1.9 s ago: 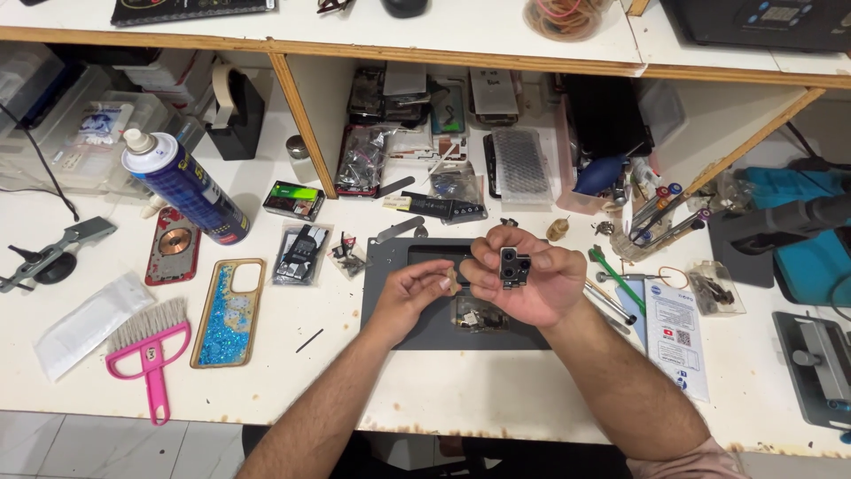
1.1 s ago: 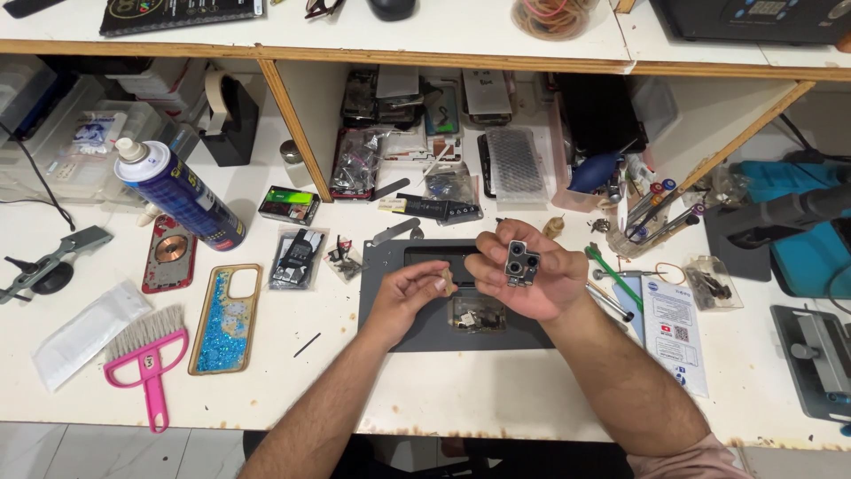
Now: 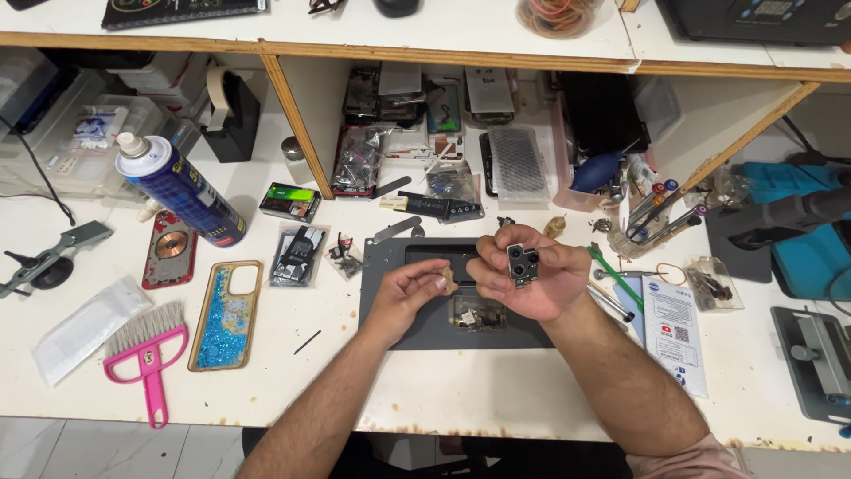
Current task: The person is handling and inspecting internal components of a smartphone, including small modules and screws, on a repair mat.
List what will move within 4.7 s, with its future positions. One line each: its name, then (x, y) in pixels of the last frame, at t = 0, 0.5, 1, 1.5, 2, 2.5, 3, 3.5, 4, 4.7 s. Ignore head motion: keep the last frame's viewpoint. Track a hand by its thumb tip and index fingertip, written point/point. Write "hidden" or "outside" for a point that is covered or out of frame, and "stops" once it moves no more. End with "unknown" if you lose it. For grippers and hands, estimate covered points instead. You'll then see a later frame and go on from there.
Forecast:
triple-lens phone camera module: (521, 263) (520, 265) (513, 270) (509, 254) (514, 245) (525, 252) (603, 321) (566, 280) (474, 215) (515, 255)
tan translucent camera cover: (448, 281) (448, 281) (449, 281) (449, 280) (448, 281) (448, 282) (449, 283) (448, 282) (436, 265) (453, 212)
left hand: (445, 283)/(448, 263) (446, 283)/(448, 262) (446, 283)/(448, 264) (446, 284)/(448, 263) (446, 284)/(448, 262) (447, 285)/(449, 263) (446, 285)/(450, 265) (444, 284)/(448, 265) (433, 268)/(433, 247) (438, 210)/(465, 187)
right hand: (546, 261)/(502, 241) (543, 265)/(504, 240) (541, 277)/(509, 243) (529, 246)/(486, 234) (536, 234)/(493, 219) (549, 239)/(511, 225) (632, 310)/(588, 283) (580, 262)/(551, 242) (487, 213)/(470, 197) (530, 252)/(510, 233)

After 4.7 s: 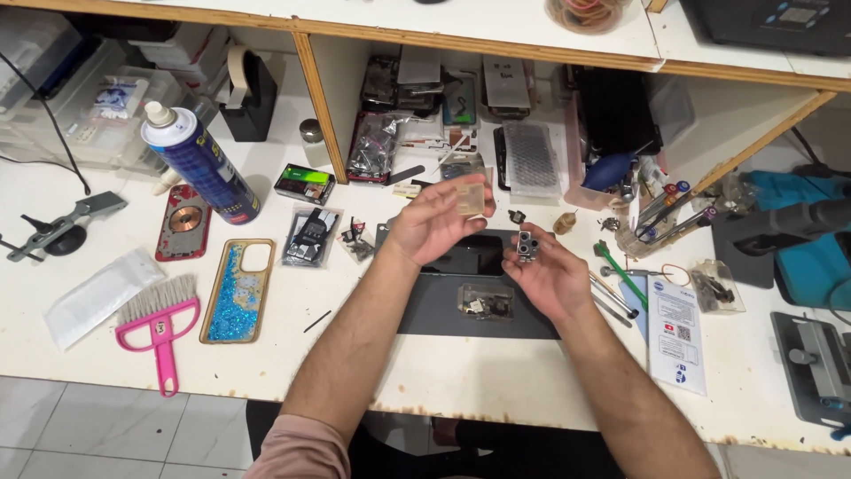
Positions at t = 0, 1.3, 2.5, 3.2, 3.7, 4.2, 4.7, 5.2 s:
triple-lens phone camera module: (527, 246) (514, 238) (500, 240) (496, 243) (494, 241) (483, 242) stops
tan translucent camera cover: (471, 200) (493, 242) (495, 242) (492, 245) (491, 242) hidden hidden hidden
left hand: (456, 197)/(483, 176) (489, 245)/(492, 222) (491, 252)/(492, 229) (488, 242)/(490, 223) (489, 243)/(491, 222) (478, 238)/(476, 221) stops
right hand: (541, 244)/(523, 225) (525, 241)/(522, 233) (499, 251)/(504, 238) (494, 257)/(500, 229) (496, 252)/(498, 230) (504, 287)/(494, 277) (509, 305)/(488, 291) (508, 308)/(496, 297)

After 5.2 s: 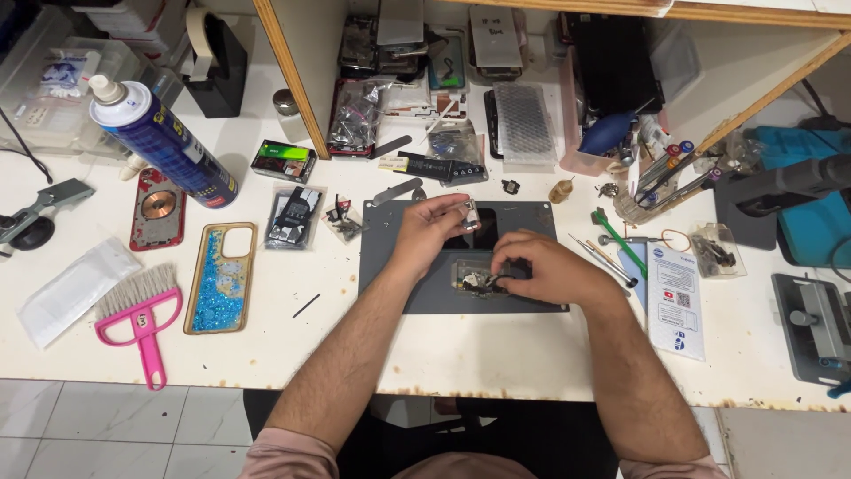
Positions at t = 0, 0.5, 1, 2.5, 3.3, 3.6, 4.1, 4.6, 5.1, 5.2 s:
triple-lens phone camera module: (469, 217) (471, 219) (470, 218) (475, 227) (465, 222) (445, 253) (429, 280) (428, 283) hidden hidden
left hand: (466, 210)/(464, 194) (466, 212)/(467, 197) (465, 211)/(467, 197) (469, 221)/(472, 202) (457, 227)/(467, 200) (444, 274)/(449, 242) (419, 300)/(426, 266) (422, 296)/(419, 266) (489, 275)/(482, 267) (486, 273)/(483, 269)

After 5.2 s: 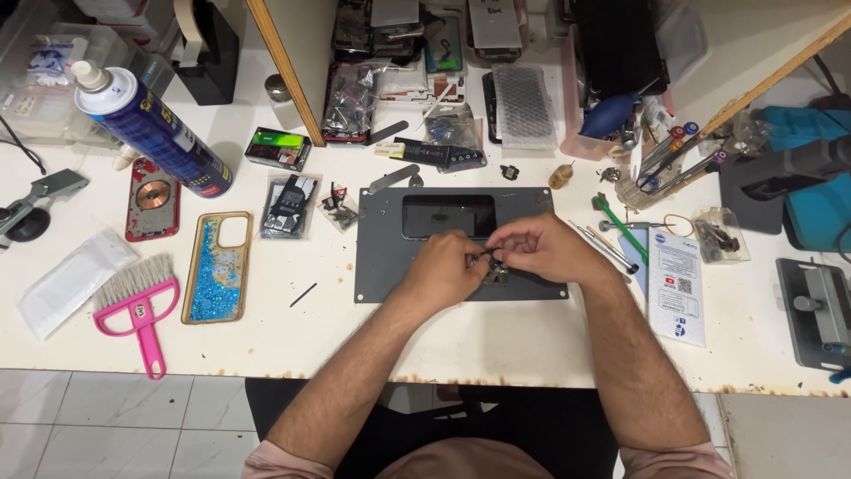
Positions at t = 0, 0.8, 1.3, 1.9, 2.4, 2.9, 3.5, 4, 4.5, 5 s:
triple-lens phone camera module: (495, 261) (494, 251) (498, 241) (496, 244) (497, 244) (498, 242) stops
left hand: (483, 259)/(481, 255) (473, 253)/(479, 252) (462, 226)/(473, 231) (456, 216)/(471, 225) (465, 228)/(475, 236) (471, 256)/(470, 264) (479, 255)/(466, 263) (467, 268)/(465, 270) (475, 260)/(466, 264) (473, 255)/(468, 259)
right hand: (503, 262)/(489, 244) (512, 254)/(496, 233) (509, 244)/(498, 224) (505, 244)/(495, 227) (504, 248)/(494, 233) (509, 243)/(498, 229) (514, 235)/(504, 220) stops

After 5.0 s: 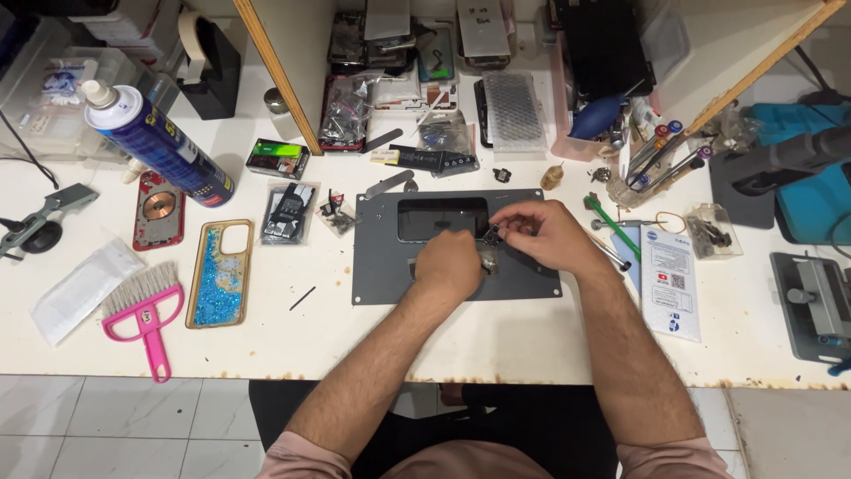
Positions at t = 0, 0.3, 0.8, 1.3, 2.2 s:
triple-lens phone camera module: (491, 237) (491, 235) (493, 233) (500, 215) (478, 224)
clear plastic camera cover: hidden hidden (451, 254) (458, 227) (465, 231)
left hand: (466, 256)/(461, 261) (474, 258)/(471, 260) (469, 254)/(469, 246) (453, 228)/(454, 211) (454, 231)/(462, 212)
right hand: (501, 238)/(492, 222) (501, 238)/(493, 222) (504, 233)/(495, 215) (510, 214)/(503, 200) (481, 226)/(481, 205)

